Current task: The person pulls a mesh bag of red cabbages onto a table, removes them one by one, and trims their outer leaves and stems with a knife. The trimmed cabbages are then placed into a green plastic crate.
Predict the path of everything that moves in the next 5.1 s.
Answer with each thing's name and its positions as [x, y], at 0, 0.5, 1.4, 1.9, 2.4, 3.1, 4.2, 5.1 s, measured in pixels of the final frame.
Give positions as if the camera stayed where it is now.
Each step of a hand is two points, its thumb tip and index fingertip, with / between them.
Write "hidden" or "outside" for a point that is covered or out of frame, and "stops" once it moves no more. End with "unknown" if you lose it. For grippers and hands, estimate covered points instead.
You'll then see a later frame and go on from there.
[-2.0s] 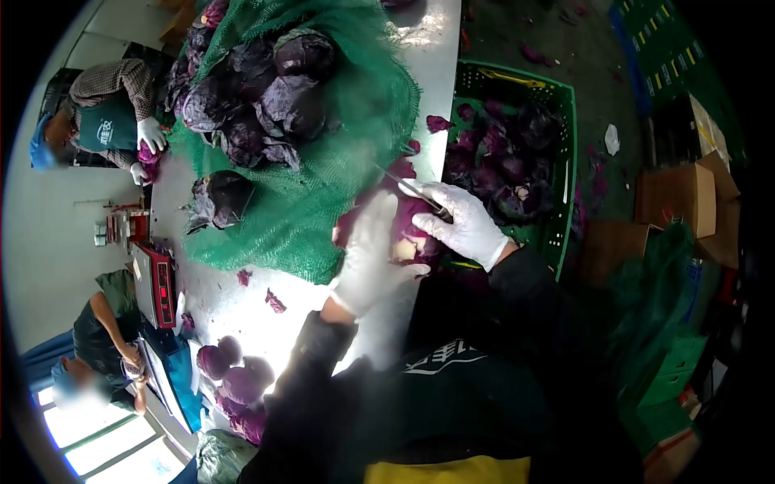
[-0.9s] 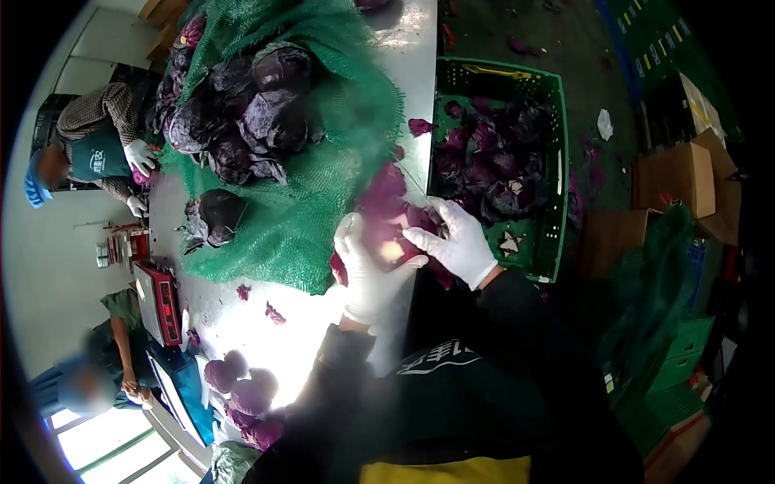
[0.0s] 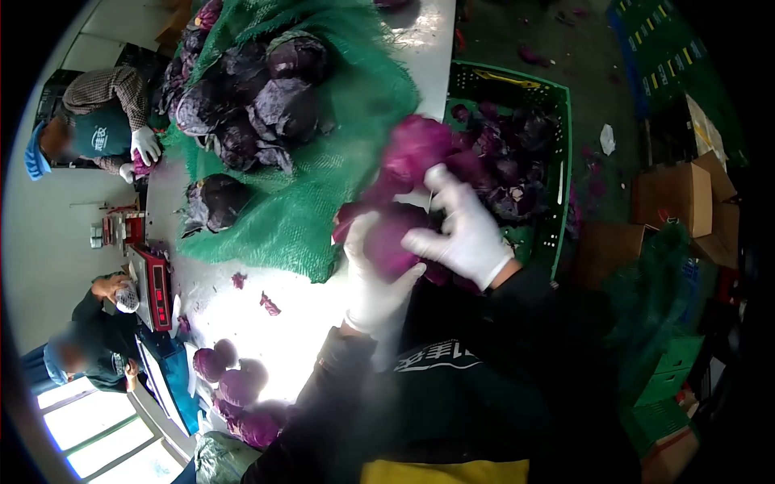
curved knife: hidden hidden [416, 188] [445, 159] [476, 129] [410, 184] [481, 198] hidden
bright red cabbage: [395, 241] [379, 245] [339, 260] [321, 263] [276, 295] [308, 268] [195, 346] [194, 371]
magenta cabbage leaf: hidden hidden [399, 216] [469, 103] [452, 199] hidden hidden hidden
left hand: [420, 269]/[368, 218] [399, 280]/[359, 222] [327, 246]/[355, 225] [358, 249]/[365, 223] [321, 262]/[311, 216] [386, 254]/[363, 219] [270, 267]/[308, 243] [217, 350]/[199, 362]
right hand: [416, 232]/[432, 187] [450, 195]/[461, 170] [420, 209]/[410, 214] [509, 129]/[514, 130] [447, 171]/[449, 168] [380, 243]/[386, 218] [459, 231]/[462, 217] [519, 199]/[523, 194]

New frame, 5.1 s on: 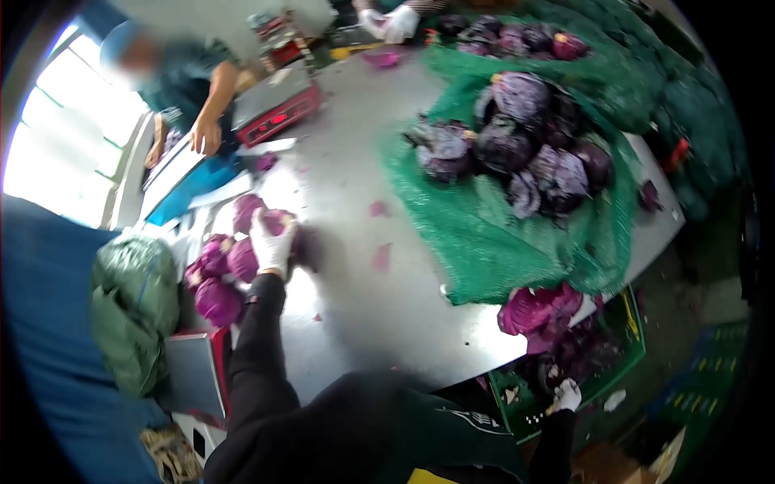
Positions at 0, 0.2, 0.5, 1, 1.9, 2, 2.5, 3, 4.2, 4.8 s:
curved knife: hidden hidden hidden hidden [612, 332] [595, 327] [579, 336] [562, 346] [557, 340] [562, 334]
bright red cabbage: [277, 226] [272, 213] [265, 215] stops
dark red cabbage: [443, 151] [443, 151] [443, 151] [453, 147] [556, 328] [547, 334] [528, 320] [514, 318] [522, 317] [525, 320]
dark wilted cabbage leaf: hidden hidden hidden hidden [598, 341] [582, 337] [584, 319] hidden hidden hidden
left hand: [286, 223]/[257, 209] [277, 200]/[251, 193] [373, 174]/[370, 173] [481, 160]/[452, 130] [544, 365]/[588, 312] [535, 366]/[581, 317] [545, 345]/[558, 290] [528, 342]/[548, 291] [519, 356]/[539, 290] [538, 360]/[548, 303]
right hand: [565, 380]/[570, 381] [575, 385]/[580, 385] [571, 394]/[573, 391] [563, 395]/[563, 392] [589, 348]/[616, 338] [579, 346]/[592, 339] [592, 330]/[597, 333] [546, 370]/[564, 355] [549, 351]/[567, 329] [548, 358]/[572, 342]

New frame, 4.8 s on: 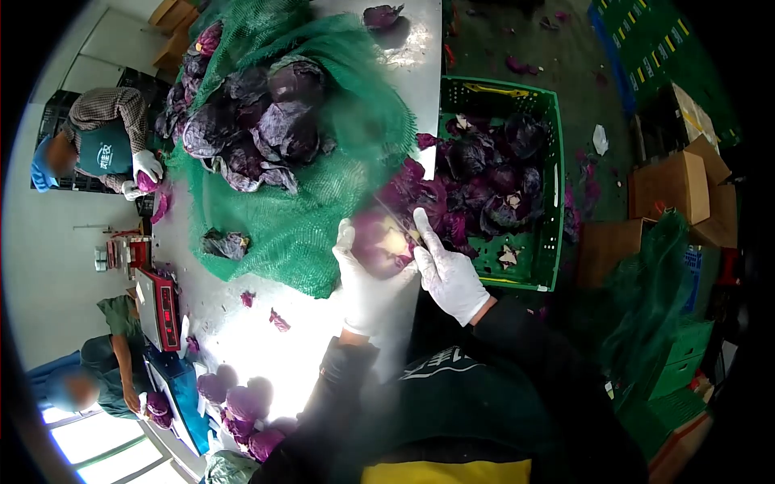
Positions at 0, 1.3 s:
left hand: [414, 263]/[351, 229] [399, 262]/[361, 200]
right hand: [416, 254]/[422, 214] [417, 239]/[412, 189]

